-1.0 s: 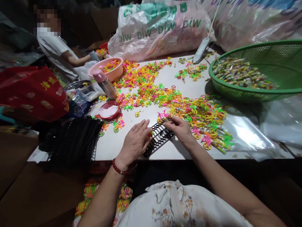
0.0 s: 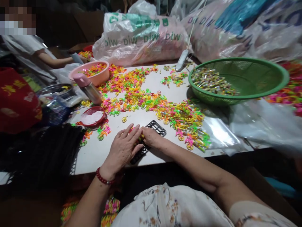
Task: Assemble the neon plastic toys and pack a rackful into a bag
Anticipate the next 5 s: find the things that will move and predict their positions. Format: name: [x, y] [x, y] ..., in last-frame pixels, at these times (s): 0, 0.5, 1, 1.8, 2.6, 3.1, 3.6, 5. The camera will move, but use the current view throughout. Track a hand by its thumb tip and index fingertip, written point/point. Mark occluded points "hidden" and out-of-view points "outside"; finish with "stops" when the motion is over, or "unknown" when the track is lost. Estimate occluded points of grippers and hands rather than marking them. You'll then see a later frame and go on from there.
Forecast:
orange and green toy bicycle: hidden hidden [168, 121] [144, 127] [144, 136] [146, 136] hidden hidden
pink and yellow toy bicycle: hidden hidden hidden hidden [176, 136] [174, 135] [164, 131] hidden
right hand: [142, 138]/[136, 135] [187, 129]/[187, 129] [169, 123]/[166, 122] [141, 132]/[139, 132] [148, 138]/[142, 134] [180, 135]/[179, 136] [162, 133]/[162, 136] [183, 123]/[181, 125]

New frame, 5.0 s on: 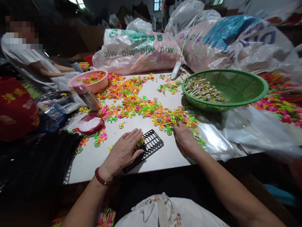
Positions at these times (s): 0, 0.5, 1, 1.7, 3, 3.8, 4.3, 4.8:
green toy bicycle: hidden [150, 132] [145, 137] [144, 140] hidden hidden hidden hidden
orange and yellow toy bicycle: hidden hidden hidden [163, 126] [145, 133] hidden hidden hidden
yellow toy bicycle: hidden hidden hidden hidden hidden [155, 128] [150, 132] [148, 138]
left hand: [143, 150]/[144, 133] [140, 149]/[145, 134] [142, 149]/[145, 132] [147, 150]/[149, 134] [149, 152]/[150, 132] [150, 146]/[151, 133] [149, 146]/[151, 126] [153, 148]/[154, 129]
right hand: [178, 130]/[176, 131] [146, 135]/[146, 136] [148, 140]/[142, 139] [168, 129]/[167, 131] [148, 139]/[143, 138] [157, 131]/[156, 131] [151, 135]/[148, 136] [149, 138]/[145, 136]

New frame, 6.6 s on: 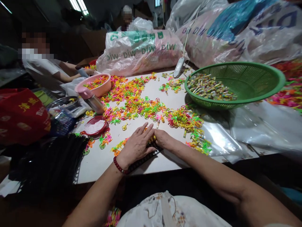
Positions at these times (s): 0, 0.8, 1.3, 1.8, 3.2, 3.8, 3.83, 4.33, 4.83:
yellow and green toy bicycle: hidden hidden hidden [200, 138] [155, 137] [155, 138] [155, 138] [154, 137] hidden
green toy bicycle: hidden hidden hidden hidden [205, 148] [201, 151] [202, 151] [192, 141] [163, 128]
right hand: [155, 140]/[150, 137] [191, 115]/[191, 118] [191, 113]/[189, 114] [204, 139]/[202, 140] [160, 138]/[155, 134] [203, 146]/[199, 148] [203, 146]/[200, 147] [196, 140]/[192, 140] [156, 132]/[158, 133]

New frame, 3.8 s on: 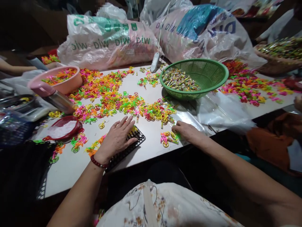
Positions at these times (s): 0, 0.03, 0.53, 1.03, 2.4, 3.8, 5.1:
black plastic grid rack: [126, 148] [125, 147] [125, 148] [125, 147] [127, 146] [116, 145] [119, 137]
green toy bicycle: [175, 136] [175, 136] [166, 127] [140, 120] [135, 120] [115, 126] hidden
pink and yellow toy bicycle: [164, 139] [164, 139] [164, 139] hidden hidden [121, 157] [110, 159]
left hand: [136, 138]/[135, 122] [136, 138]/[135, 122] [136, 138]/[136, 122] [134, 137]/[136, 125] [135, 125]/[136, 116] [97, 159]/[101, 144] [106, 158]/[105, 148]
right hand: [177, 132]/[174, 134] [177, 131]/[175, 133] [170, 127]/[167, 127] [135, 124]/[137, 126] [136, 127]/[135, 128] [123, 156]/[125, 155] [122, 156]/[124, 157]

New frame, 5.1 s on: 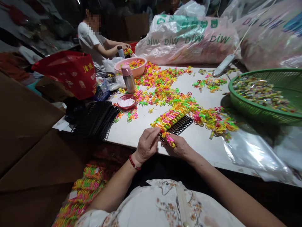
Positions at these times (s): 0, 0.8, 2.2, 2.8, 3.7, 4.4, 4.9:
black plastic grid rack: [175, 125] [174, 126] [182, 126] [178, 126] [180, 122] [181, 124] [179, 126]
pink and yellow toy bicycle: [168, 139] [170, 138] [175, 141] [169, 139] hidden hidden hidden
yellow toy bicycle with dark wheels: hidden hidden [228, 134] [200, 134] [172, 138] hidden hidden
green and magenta toy bicycle: hidden hidden hidden hidden hidden [229, 131] [192, 131]
left hand: [158, 137]/[161, 128] [165, 136]/[164, 138] [174, 147]/[178, 136] [168, 143]/[172, 133] [170, 143]/[175, 131] [173, 141]/[178, 135] [168, 143]/[175, 134]
right hand: [165, 144]/[166, 145] [165, 143]/[167, 145] [222, 136]/[222, 134] [195, 137]/[194, 136] [168, 141]/[165, 140] [227, 133]/[226, 131] [193, 137]/[193, 139]

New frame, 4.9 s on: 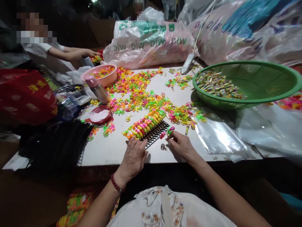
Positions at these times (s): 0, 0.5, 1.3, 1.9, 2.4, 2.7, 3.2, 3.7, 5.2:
green and magenta toy bicycle: [168, 132] [152, 142] [148, 145] [145, 147] [145, 146] [145, 146] [143, 146] [142, 145] hidden
left hand: [145, 152]/[149, 141] [141, 152]/[139, 141] [147, 152]/[150, 139] [149, 155]/[137, 137] [147, 154]/[136, 136] [144, 151]/[137, 136] [146, 152]/[137, 137] [145, 152]/[137, 136] [144, 148]/[148, 137]
right hand: [170, 138]/[170, 139] [146, 148]/[147, 145] unknown

